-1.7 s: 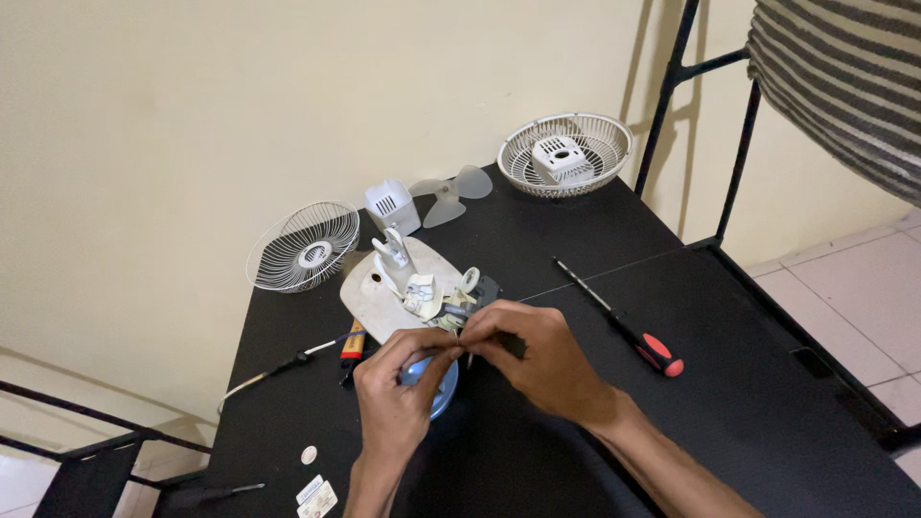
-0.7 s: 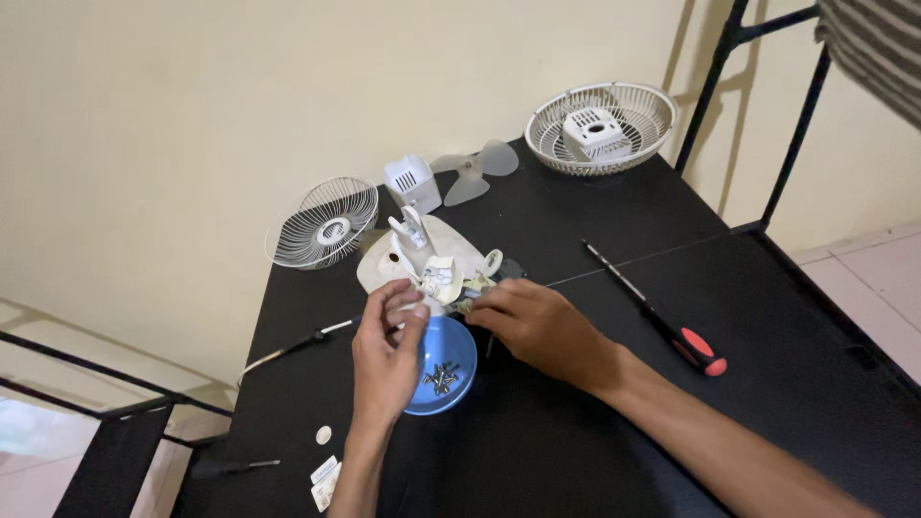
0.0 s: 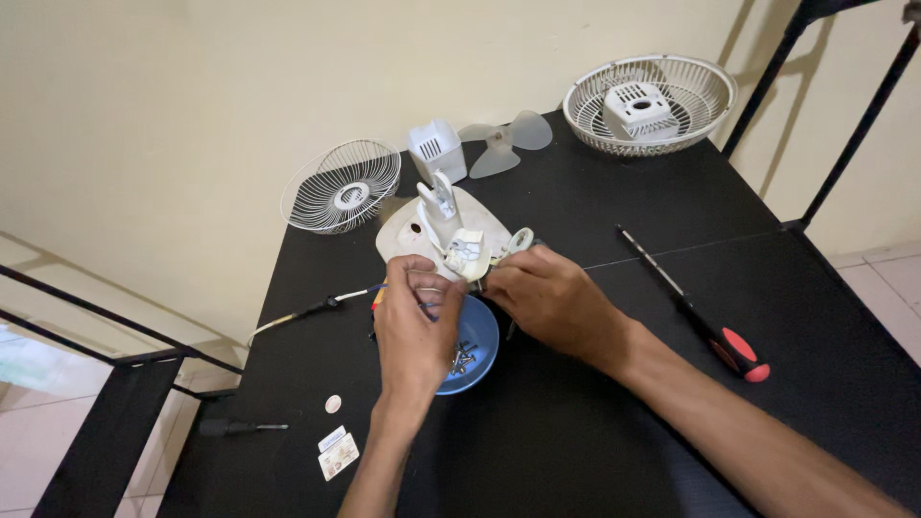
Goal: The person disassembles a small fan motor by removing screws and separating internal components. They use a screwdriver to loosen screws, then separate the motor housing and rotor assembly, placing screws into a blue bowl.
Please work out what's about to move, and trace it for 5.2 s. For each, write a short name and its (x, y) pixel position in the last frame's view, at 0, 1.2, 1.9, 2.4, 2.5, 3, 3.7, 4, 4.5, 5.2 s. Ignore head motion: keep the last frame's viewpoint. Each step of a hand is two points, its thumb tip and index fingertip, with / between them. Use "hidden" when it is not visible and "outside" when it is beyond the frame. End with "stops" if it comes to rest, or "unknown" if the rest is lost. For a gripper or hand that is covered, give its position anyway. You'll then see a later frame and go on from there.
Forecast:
red and black screwdriver: (701, 317) (683, 277) (599, 359) (603, 362) (602, 363) (597, 363) (561, 375) (555, 370) (564, 337) (554, 333)
grey fan motor with white bracket: (497, 263) (528, 274) stops
small metal screw: hidden hidden (488, 291) (488, 293) (486, 293) (484, 291) (448, 307) (456, 308) (482, 287) (470, 286)
left hand: (462, 282)/(433, 265) (482, 293)/(489, 291) (476, 287)/(495, 286) (472, 289)/(492, 283) (473, 289)/(493, 283) (472, 288)/(493, 283) (441, 306)/(461, 304) (446, 310)/(467, 302) (477, 289)/(494, 285) (469, 300)/(474, 288)
right hand: (488, 301)/(491, 287) (684, 298)/(697, 287) (599, 376)/(582, 340) (600, 385)/(582, 343) (601, 388)/(584, 343) (595, 386)/(579, 345) (557, 402)/(544, 356) (572, 408)/(549, 356) (595, 377)/(577, 336) (584, 371)/(562, 329)

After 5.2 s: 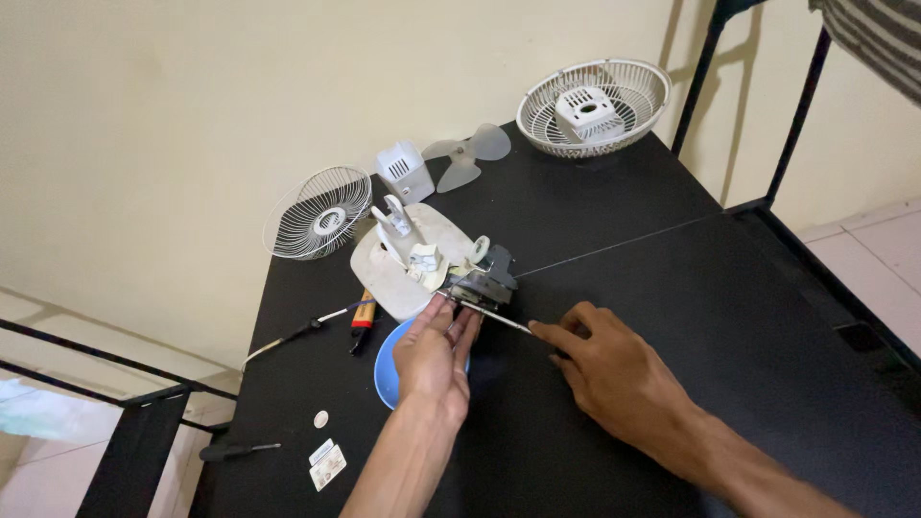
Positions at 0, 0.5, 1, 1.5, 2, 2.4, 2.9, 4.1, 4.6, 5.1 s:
left hand: (445, 307)/(450, 295) (446, 305)/(450, 291) (449, 315)/(442, 294) (410, 321)/(400, 306) (432, 251)/(367, 233) (451, 247)/(378, 235) (443, 252)/(395, 228) (444, 259)/(380, 230) (444, 254)/(405, 249) (450, 248)/(406, 245)
right hand: (555, 363)/(531, 325) (552, 359)/(533, 322) (549, 357)/(535, 322) (550, 351)/(540, 321) (546, 353)/(537, 322) (544, 354)/(536, 323) (549, 351)/(538, 319) (541, 364)/(537, 332) (545, 366)/(537, 340) (542, 366)/(536, 345)

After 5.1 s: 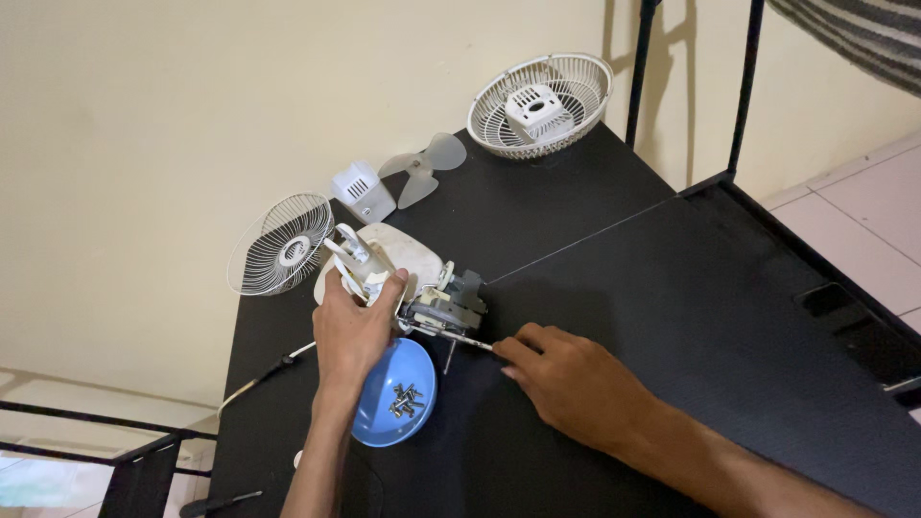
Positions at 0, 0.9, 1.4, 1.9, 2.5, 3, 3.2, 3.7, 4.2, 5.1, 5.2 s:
red and black screwdriver: (485, 345) (485, 348) (488, 351) (485, 352) (509, 363) (504, 357) (506, 364) (500, 352) (507, 361) (501, 367) (503, 368)
left hand: (402, 272)/(362, 273) (421, 296)/(352, 266) (418, 290)/(346, 263) (408, 275)/(360, 277) (400, 263)/(385, 310) (408, 277)/(375, 302) (405, 276)/(388, 320) (402, 271)/(389, 312) (404, 273)/(395, 319) (401, 276)/(393, 290) (396, 274)/(402, 285)
right hand: (504, 377)/(498, 356) (504, 377)/(501, 353) (506, 384)/(501, 359) (499, 384)/(497, 359) (505, 392)/(499, 359) (507, 378)/(501, 356) (497, 392)/(497, 355) (518, 368)/(520, 365) (510, 375)/(519, 370) (501, 381)/(508, 370) (502, 384)/(511, 369)

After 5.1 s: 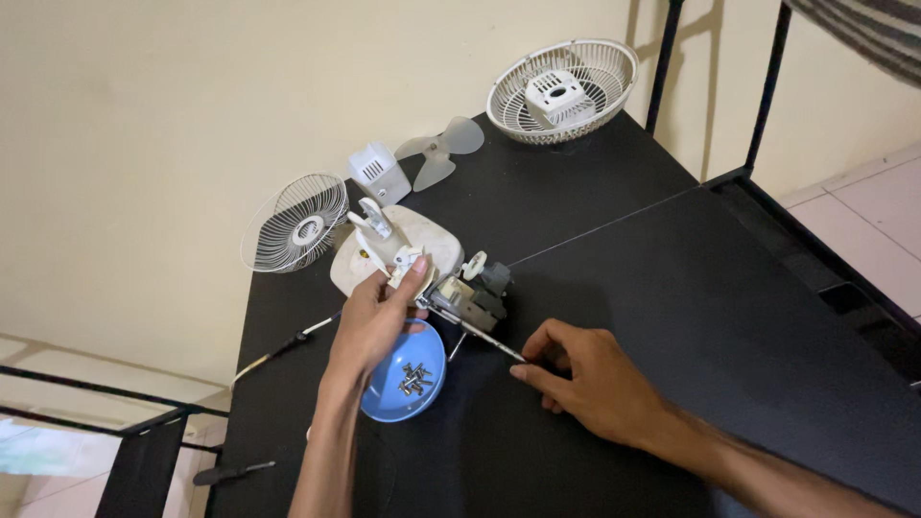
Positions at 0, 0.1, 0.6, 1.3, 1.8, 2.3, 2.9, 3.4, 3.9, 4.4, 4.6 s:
red and black screwdriver: (518, 357) (520, 357) (530, 361) (541, 342) (543, 339) (542, 339) (549, 345) (537, 333) (538, 344) (542, 347) (532, 345)
left hand: (420, 261)/(410, 275) (416, 258)/(419, 271) (409, 259)/(419, 290) (415, 244)/(415, 289) (419, 238)/(428, 288) (418, 237)/(421, 304) (421, 238)/(418, 303) (420, 235)/(413, 299) (414, 243)/(415, 303) stops
right hand: (518, 370)/(524, 360) (519, 373)/(527, 359) (521, 381)/(530, 360) (537, 368)/(538, 335) (536, 357)/(534, 331) (536, 362)/(535, 335) (542, 376)/(558, 340) (542, 348)/(539, 340) (539, 355)/(545, 356) (542, 368)/(553, 356) (543, 359)/(546, 365)

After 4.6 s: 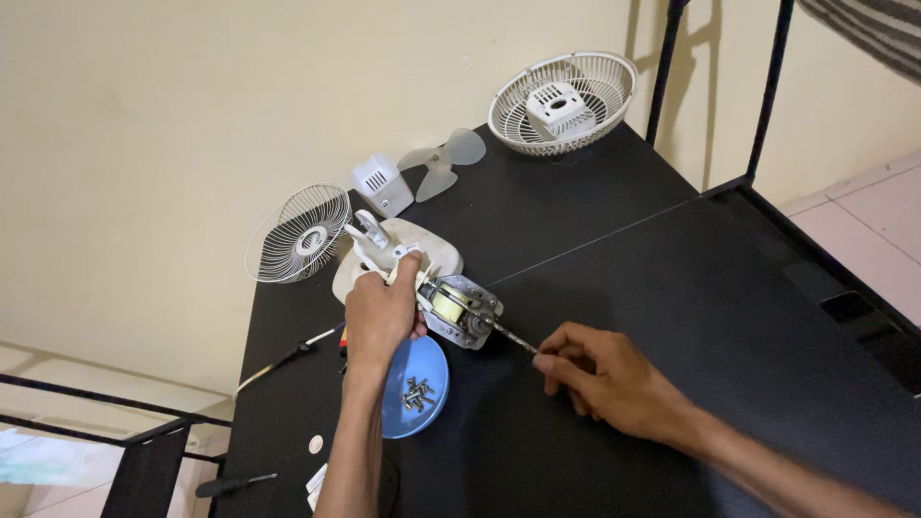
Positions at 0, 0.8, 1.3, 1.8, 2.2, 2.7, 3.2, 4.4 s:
red and black screwdriver: (531, 350) (541, 350) (531, 345) (532, 349) (552, 341) (582, 293) (570, 301) (603, 334)
grey fan motor with white bracket: (460, 309) (463, 309) (466, 310) (465, 307) (470, 304) (474, 298) (474, 305) (455, 258)
left hand: (414, 250)/(418, 310) (416, 256)/(425, 303) (416, 259)/(429, 305) (411, 258)/(427, 304) (415, 262)/(428, 295) (420, 273)/(430, 280) (428, 285)/(428, 290) (392, 255)/(406, 253)
right hand: (542, 364)/(546, 369) (541, 368)/(543, 359) (540, 357)/(547, 368) (536, 362)/(551, 365) (551, 359)/(571, 349) (582, 320)/(601, 305) (544, 344)/(579, 287) (458, 327)/(468, 183)

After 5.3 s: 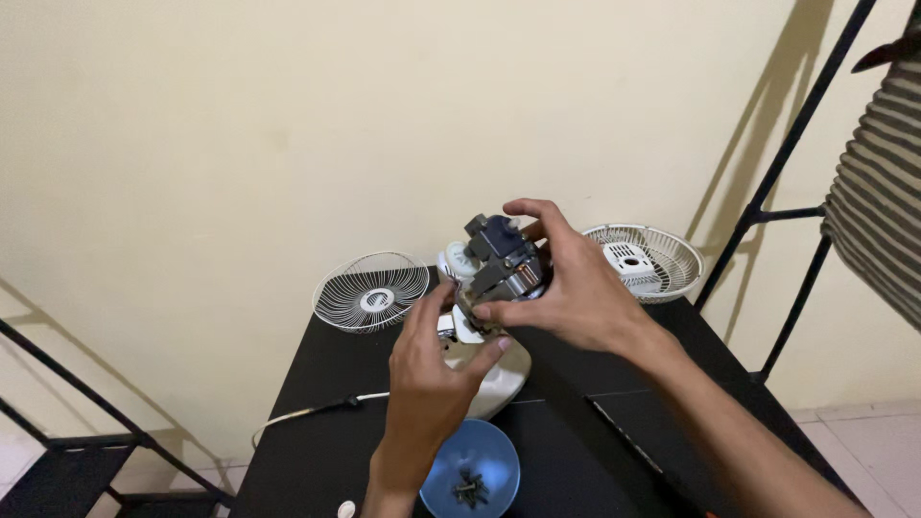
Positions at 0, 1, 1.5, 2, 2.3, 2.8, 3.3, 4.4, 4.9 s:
red and black screwdriver: (655, 468) (655, 468) (655, 468) (655, 468) (655, 468) (655, 468) (664, 474) (591, 289) (557, 262)
grey fan motor with white bracket: (498, 265) (515, 262) (517, 266) (508, 255) (495, 260) (470, 261) (449, 268) (462, 276) (471, 280)
left hand: (507, 338)/(452, 282) (473, 304)/(476, 291) (524, 343)/(484, 281) (529, 321)/(454, 228) (527, 319)/(445, 219) (497, 308)/(436, 233) (483, 304)/(416, 238) (483, 322)/(428, 248) (479, 333)/(450, 253)
right hand: (479, 322)/(508, 211) (506, 295)/(531, 205) (513, 298)/(536, 210) (496, 272)/(536, 192) (467, 267)/(524, 199) (505, 238)/(500, 225) (658, 504)/(673, 420) (614, 312)/(611, 269) (584, 273)/(573, 242)

